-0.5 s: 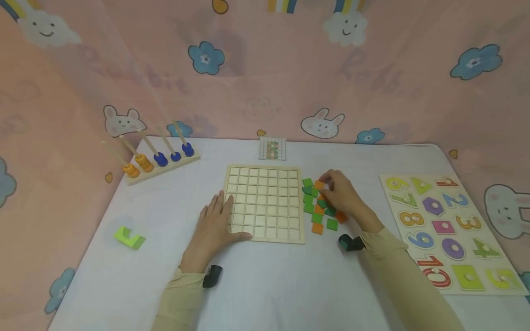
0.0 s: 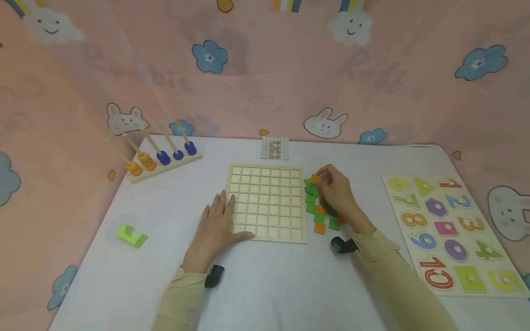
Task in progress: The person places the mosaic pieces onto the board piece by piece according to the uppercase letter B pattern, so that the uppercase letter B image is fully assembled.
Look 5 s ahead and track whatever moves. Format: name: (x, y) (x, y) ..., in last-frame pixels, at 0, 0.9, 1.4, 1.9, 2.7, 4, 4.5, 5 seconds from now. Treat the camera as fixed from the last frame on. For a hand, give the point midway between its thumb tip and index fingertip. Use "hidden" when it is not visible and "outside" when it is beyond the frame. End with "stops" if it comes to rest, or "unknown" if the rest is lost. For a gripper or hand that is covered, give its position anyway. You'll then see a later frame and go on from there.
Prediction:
orange square tile: (316, 178) (263, 181) (257, 178) stops
light green square tile: (308, 182) (308, 182) (308, 182) (308, 182) hidden (311, 184) (294, 181) (277, 182)
right hand: (322, 177) (273, 180) (265, 177) (263, 178) (293, 181) (315, 185) (300, 183) (286, 181)

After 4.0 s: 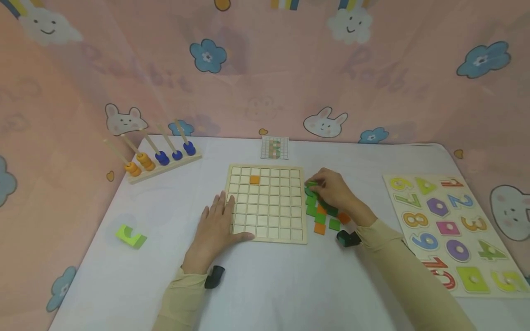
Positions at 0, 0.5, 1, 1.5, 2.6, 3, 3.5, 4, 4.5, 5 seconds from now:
light green square tile: (311, 184) (294, 181) (276, 182) (268, 180) stops
right hand: (315, 185) (300, 183) (285, 181) (276, 179) (272, 179) (271, 180) (274, 179) (308, 180) (336, 193) (342, 197)

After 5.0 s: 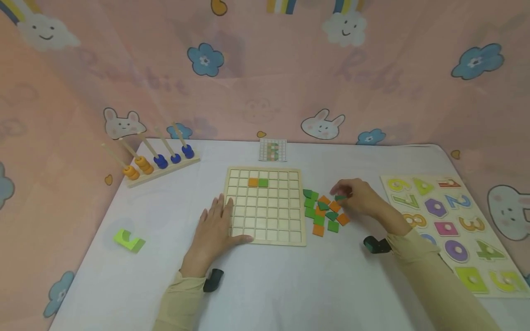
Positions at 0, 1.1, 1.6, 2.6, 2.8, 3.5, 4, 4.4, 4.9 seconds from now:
dark green quarter-circle tile: (340, 197) (294, 182) (277, 185) (272, 182) stops
light green square tile: (314, 196) (314, 196) (314, 196) (314, 196) (314, 196) (314, 196) (314, 196) (318, 194) (304, 184)
right hand: (340, 199) (304, 182) (287, 185) (280, 183) (281, 184) (303, 190) (317, 196) (323, 194) (308, 186)

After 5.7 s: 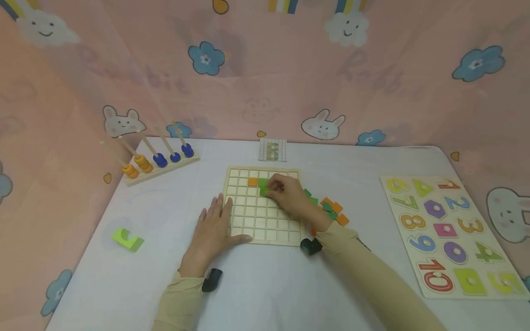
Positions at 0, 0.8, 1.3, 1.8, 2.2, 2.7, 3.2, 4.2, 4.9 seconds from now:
light green square tile: (264, 190) (252, 191) stops
orange square tile: (336, 208) (336, 208) (336, 208) (336, 208) (336, 208) (336, 205) (331, 195) (288, 190) (272, 192)
right hand: (274, 190) (261, 189) (275, 190) (311, 185) (329, 199) (340, 206) (335, 195) (296, 188) (280, 190)

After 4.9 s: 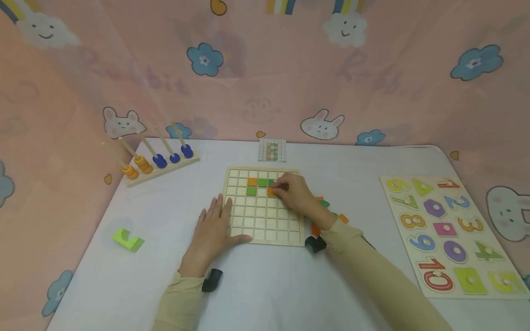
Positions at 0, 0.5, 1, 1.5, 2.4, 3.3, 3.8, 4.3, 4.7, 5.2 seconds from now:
orange square tile: (320, 200) (320, 200) (320, 200) (320, 200) (320, 200) (320, 198) (294, 192) (260, 197) (250, 198) (251, 201)
right hand: (279, 190) (285, 192) (303, 194) (315, 201) (327, 200) (324, 201) (299, 191) (269, 196) (260, 197) (260, 199)

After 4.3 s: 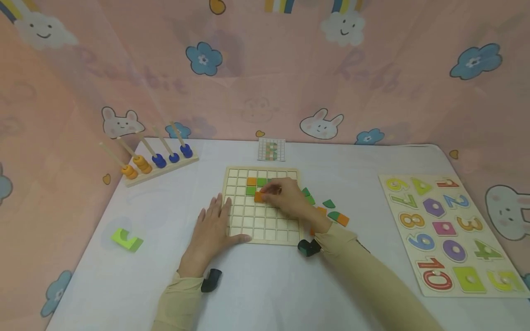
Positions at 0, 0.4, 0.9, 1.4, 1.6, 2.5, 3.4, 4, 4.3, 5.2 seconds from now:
light green square tile: (311, 200) (311, 200) (311, 200) (311, 200) (311, 200) (311, 200) (311, 197) (290, 189) (271, 195) (260, 200)
right hand: (268, 195) (259, 196) (259, 198) (269, 197) (280, 194) (314, 198) (317, 197) (297, 188) (281, 194) (269, 199)

